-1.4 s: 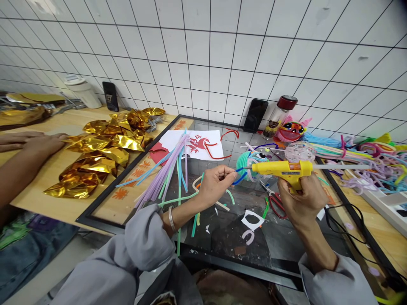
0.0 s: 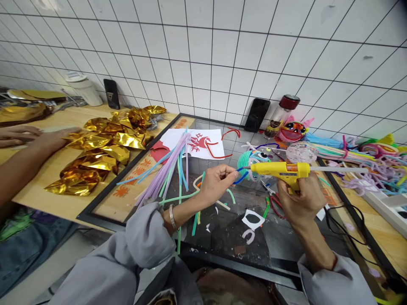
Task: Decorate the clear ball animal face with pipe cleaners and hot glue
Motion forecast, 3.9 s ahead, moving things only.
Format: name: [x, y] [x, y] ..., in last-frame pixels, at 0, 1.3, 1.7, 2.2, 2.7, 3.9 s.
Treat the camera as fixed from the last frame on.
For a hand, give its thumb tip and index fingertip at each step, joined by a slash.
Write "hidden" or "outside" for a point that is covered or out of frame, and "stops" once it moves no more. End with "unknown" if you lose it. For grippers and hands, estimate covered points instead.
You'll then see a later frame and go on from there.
yellow hot glue gun: [286, 171] [289, 176] [294, 179] stops
dark blue pipe cleaner loop: [242, 175] [247, 185] [241, 174] [240, 178] stops
left hand: [239, 174]/[237, 178] [243, 183]/[244, 186] [239, 172]/[238, 175] [241, 176]/[240, 175] [242, 177]/[241, 176] [247, 179]/[242, 179]
right hand: [285, 178]/[288, 189] [285, 180]/[293, 185] [255, 174]/[252, 176] [242, 181]/[241, 182] stops

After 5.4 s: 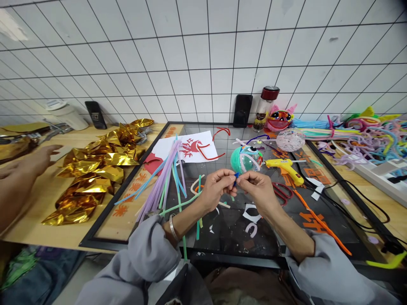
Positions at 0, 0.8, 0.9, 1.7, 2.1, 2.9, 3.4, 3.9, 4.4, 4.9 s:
dark blue pipe cleaner loop: [236, 177] [237, 178] [236, 178] [238, 179] [237, 181] [233, 188] [239, 178] [230, 179] stops
left hand: [238, 177]/[235, 179] [240, 178]/[235, 182] [239, 178]/[234, 182] [240, 181]/[235, 184] [240, 184]/[235, 186] [239, 192]/[239, 193] [233, 173]/[234, 178] [239, 180]/[235, 185] [236, 181]/[233, 185] [235, 179]/[227, 194]
right hand: [236, 179]/[238, 184] [235, 180]/[238, 188] [235, 181]/[238, 188] [241, 180]/[238, 183] [241, 181]/[239, 185] [246, 192]/[245, 196] [244, 183]/[247, 186] [242, 185]/[243, 189] [242, 188]/[241, 191] [241, 188]/[241, 190]

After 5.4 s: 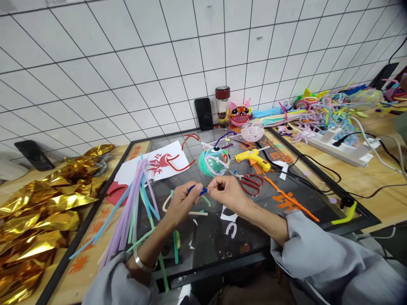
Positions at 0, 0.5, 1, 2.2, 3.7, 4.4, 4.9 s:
dark blue pipe cleaner loop: [196, 190] [197, 189] [196, 189] [194, 191] [201, 193] [202, 179] [202, 178]
left hand: [203, 184]/[195, 202] [204, 184]/[202, 198] [204, 185]/[203, 196] [205, 188]/[202, 199] [199, 184]/[199, 197] [210, 188]/[208, 190] [208, 187]/[209, 190]
right hand: [210, 192]/[210, 195] [206, 191]/[212, 194] [205, 192]/[211, 193] [203, 188]/[210, 197] [208, 198]/[212, 201] [208, 185]/[212, 192] [206, 184]/[214, 192]

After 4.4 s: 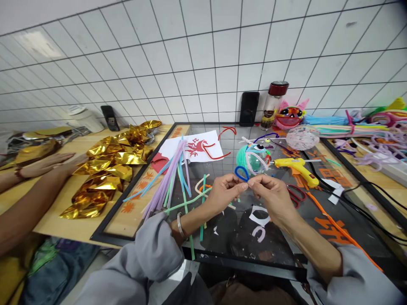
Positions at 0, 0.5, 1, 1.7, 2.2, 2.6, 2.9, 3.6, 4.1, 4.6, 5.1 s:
dark blue pipe cleaner loop: [242, 174] [243, 172] [241, 173] [246, 171] [250, 174] [251, 174] [249, 176] [248, 175] [242, 171] [248, 176] [233, 166]
left hand: [250, 184]/[244, 186] [249, 183]/[245, 187] [248, 184]/[242, 188] [247, 181]/[237, 188] [249, 183]/[242, 189] [246, 181]/[242, 191] [247, 185]/[242, 194] [244, 185]/[242, 192] [241, 181]/[237, 188] [244, 185]/[241, 194] [236, 177]/[229, 184]
right hand: [248, 181]/[250, 189] [247, 179]/[252, 190] [245, 179]/[252, 192] [244, 181]/[249, 191] [249, 176]/[257, 190] [248, 176]/[256, 189] [252, 174]/[253, 190] [247, 181]/[253, 192] [251, 181]/[251, 189] [248, 181]/[254, 193] [230, 200]/[234, 209]

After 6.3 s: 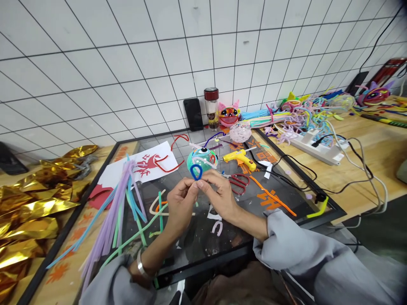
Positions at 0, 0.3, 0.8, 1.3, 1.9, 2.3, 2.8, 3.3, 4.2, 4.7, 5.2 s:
dark blue pipe cleaner loop: [196, 172] [199, 173] [202, 170] [200, 172] [204, 175] stops
left hand: [198, 182]/[197, 191] [202, 183]/[201, 192] [201, 183]/[203, 190] [200, 184]/[201, 193] [202, 186]/[203, 194] [202, 185]/[203, 192] [203, 185]/[203, 196] [202, 185]/[203, 195] stops
right hand: [199, 181]/[198, 187] [200, 179]/[204, 186] [200, 177]/[205, 182] [198, 180]/[205, 185] [201, 178]/[209, 186] stops

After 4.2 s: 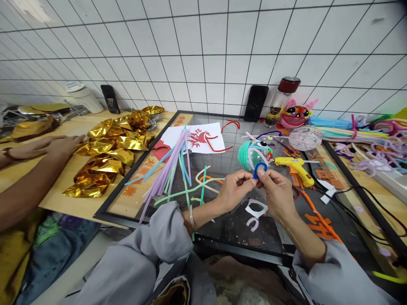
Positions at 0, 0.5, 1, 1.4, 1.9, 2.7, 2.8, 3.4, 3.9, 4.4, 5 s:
dark blue pipe cleaner loop: [260, 170] [259, 171] [260, 171] [260, 172] [259, 172] [260, 175] [261, 175] [261, 174] [262, 176] [267, 176] [261, 177]
right hand: [259, 171]/[261, 185] [258, 171]/[261, 185] [260, 170]/[260, 184] [260, 170]/[260, 185] [259, 171]/[259, 185] [265, 168]/[258, 178] [267, 168]/[260, 178] [269, 165]/[263, 175] [267, 168]/[254, 174] [271, 165]/[262, 173] [266, 167]/[257, 176]

